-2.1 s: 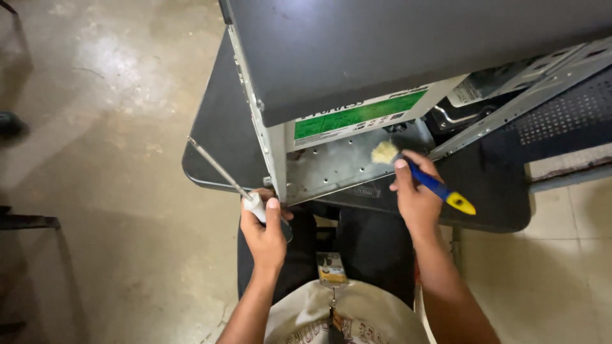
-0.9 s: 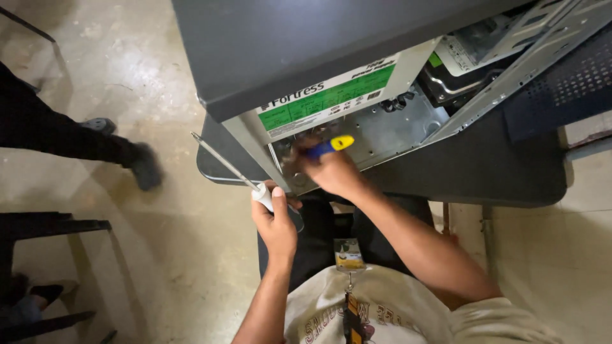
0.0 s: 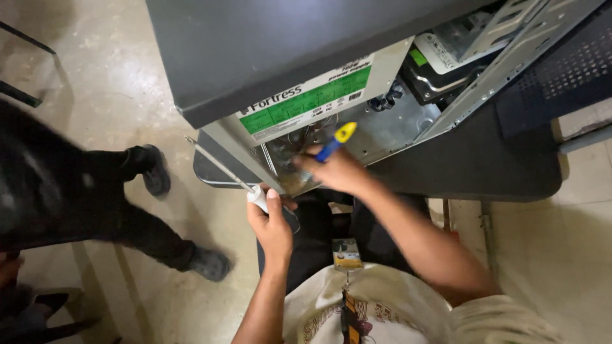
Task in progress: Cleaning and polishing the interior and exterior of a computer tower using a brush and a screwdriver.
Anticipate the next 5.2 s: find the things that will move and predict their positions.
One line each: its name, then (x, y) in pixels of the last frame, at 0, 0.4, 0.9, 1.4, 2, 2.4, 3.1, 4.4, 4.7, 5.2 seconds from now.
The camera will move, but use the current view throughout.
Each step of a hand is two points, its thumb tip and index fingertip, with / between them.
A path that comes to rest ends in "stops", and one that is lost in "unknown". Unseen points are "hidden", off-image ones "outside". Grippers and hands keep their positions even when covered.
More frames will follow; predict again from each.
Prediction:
paintbrush with blue and yellow handle: (325, 153) (363, 172) (410, 166) (428, 179) (486, 174) (500, 154) (509, 153) (562, 122) (504, 123) (531, 52)
screwdriver with white and dark handle: (246, 187) (248, 189) (250, 190) (251, 192) (247, 189) (254, 180) (258, 182) (260, 174) (262, 175) (286, 209)
black computer tower: (339, 72) (339, 72) (339, 72) (339, 72) (339, 72) (339, 72) (339, 72) (339, 72) (377, 32) (361, 30)
left hand: (272, 192)/(276, 189) (270, 192)/(277, 189) (269, 194)/(274, 188) (296, 197)/(275, 187) (286, 187)/(273, 186) (297, 185)/(269, 178) (291, 186)/(265, 173) (294, 184)/(268, 170) (294, 189)/(269, 167) (313, 210)/(292, 191)
right hand: (303, 157)/(308, 170) (340, 169)/(344, 179) (380, 164)/(378, 164) (408, 165)/(412, 164) (470, 168)/(477, 152) (485, 146)/(495, 130) (500, 122)/(494, 117) (574, 129)/(560, 105) (523, 138)/(548, 115) (500, 55)/(529, 23)

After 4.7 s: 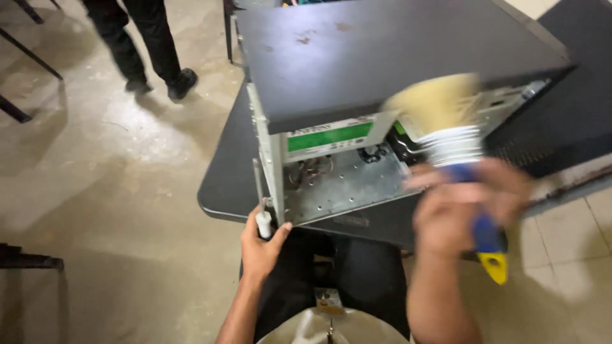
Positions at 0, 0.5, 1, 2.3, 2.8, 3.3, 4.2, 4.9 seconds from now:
paintbrush with blue and yellow handle: (461, 174) (477, 136) (411, 242) (531, 231) (468, 236) (492, 235) (408, 254) (499, 220)
screwdriver with white and dark handle: (262, 208) (281, 240) (243, 191) (326, 242) stops
black computer tower: (382, 105) (367, 104) (371, 101) (410, 107) stops
left hand: (289, 224)/(269, 203) (306, 243)/(288, 225) (264, 205)/(250, 175) (327, 256)/(334, 235) (326, 258)/(334, 234) (326, 256)/(333, 232) stops
right hand: (473, 184)/(487, 172) (457, 135)/(475, 119) (399, 233)/(402, 216) (491, 228)/(481, 222) (439, 228)/(451, 202) (454, 236)/(457, 212) (387, 241)/(382, 224) (481, 206)/(473, 186)

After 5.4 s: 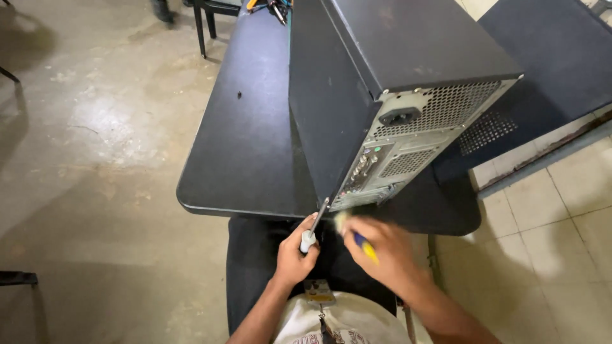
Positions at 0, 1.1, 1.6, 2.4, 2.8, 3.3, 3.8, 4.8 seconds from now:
paintbrush with blue and yellow handle: (357, 238) (386, 240) (360, 235) (397, 229) (393, 236) (384, 236) (388, 223) (388, 226)
right hand: (350, 230)/(345, 226) (373, 225)/(365, 223) (356, 225)/(347, 224) (382, 218)/(380, 210) (383, 218)/(386, 206) (371, 224)/(366, 214) (374, 208)/(379, 190) (373, 214)/(372, 197)

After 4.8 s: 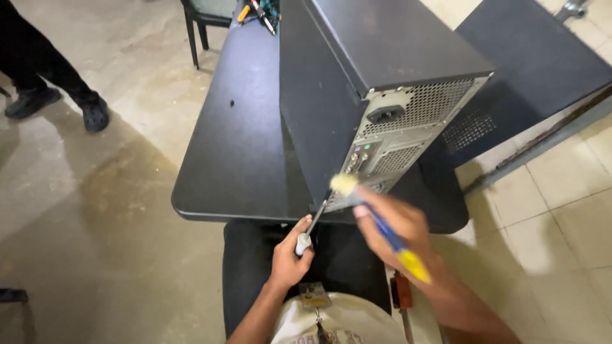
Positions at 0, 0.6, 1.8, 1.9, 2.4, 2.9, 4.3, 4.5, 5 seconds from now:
paintbrush with blue and yellow handle: (380, 225) (361, 234) (391, 225) (381, 228) (375, 230) (389, 217) (371, 220) (361, 239) (382, 216)
right hand: (365, 213)/(364, 197) (349, 227)/(342, 213) (372, 213)/(364, 199) (365, 215)/(358, 202) (359, 216)/(352, 204) (367, 207)/(357, 198) (356, 207)/(349, 202) (350, 237)/(345, 232) (361, 207)/(353, 195)

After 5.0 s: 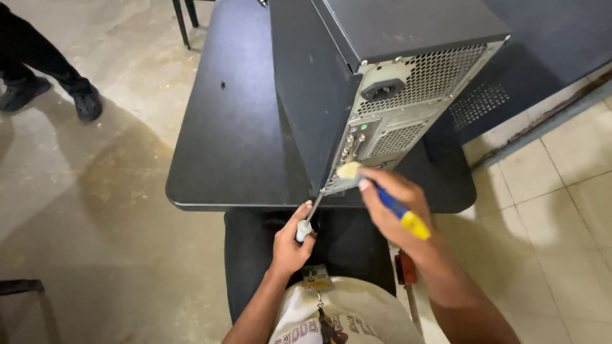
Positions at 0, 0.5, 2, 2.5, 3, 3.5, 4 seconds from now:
paintbrush with blue and yellow handle: (383, 198) (369, 201) (376, 204) (363, 230) (418, 200) (514, 137) (400, 190)
right hand: (362, 189)/(353, 177) (354, 193)/(347, 178) (354, 188)/(351, 181) (346, 223)/(355, 231) (383, 183)/(381, 176) (496, 123)/(491, 118) (387, 177)/(383, 172)

